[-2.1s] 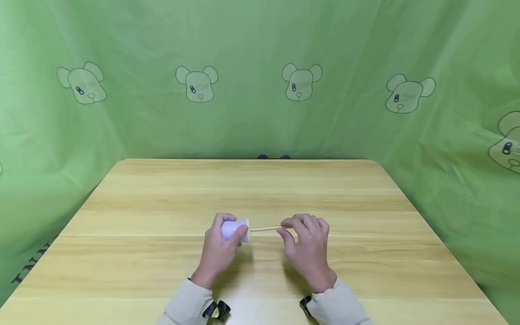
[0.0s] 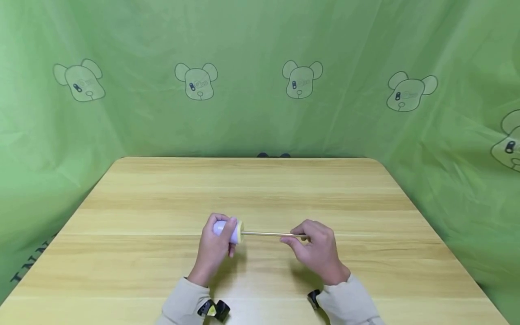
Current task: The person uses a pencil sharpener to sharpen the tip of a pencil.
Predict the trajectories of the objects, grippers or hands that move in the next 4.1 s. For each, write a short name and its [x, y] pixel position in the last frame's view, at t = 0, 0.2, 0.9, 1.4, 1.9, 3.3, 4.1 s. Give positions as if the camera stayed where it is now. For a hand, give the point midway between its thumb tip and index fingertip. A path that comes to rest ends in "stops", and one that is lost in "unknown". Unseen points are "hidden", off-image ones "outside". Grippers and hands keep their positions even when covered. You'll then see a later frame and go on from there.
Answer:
right hand: [300, 237] [299, 237] [312, 210] [296, 233] [298, 235] [300, 231] [294, 233]

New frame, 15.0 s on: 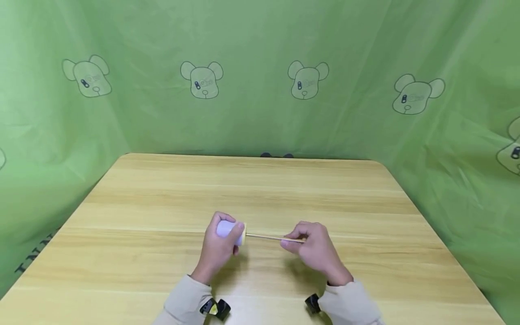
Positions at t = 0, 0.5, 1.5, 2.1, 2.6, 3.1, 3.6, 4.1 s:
right hand: [295, 242] [293, 236] [293, 237] [292, 231] [290, 228] [289, 232] [291, 238] [290, 231]

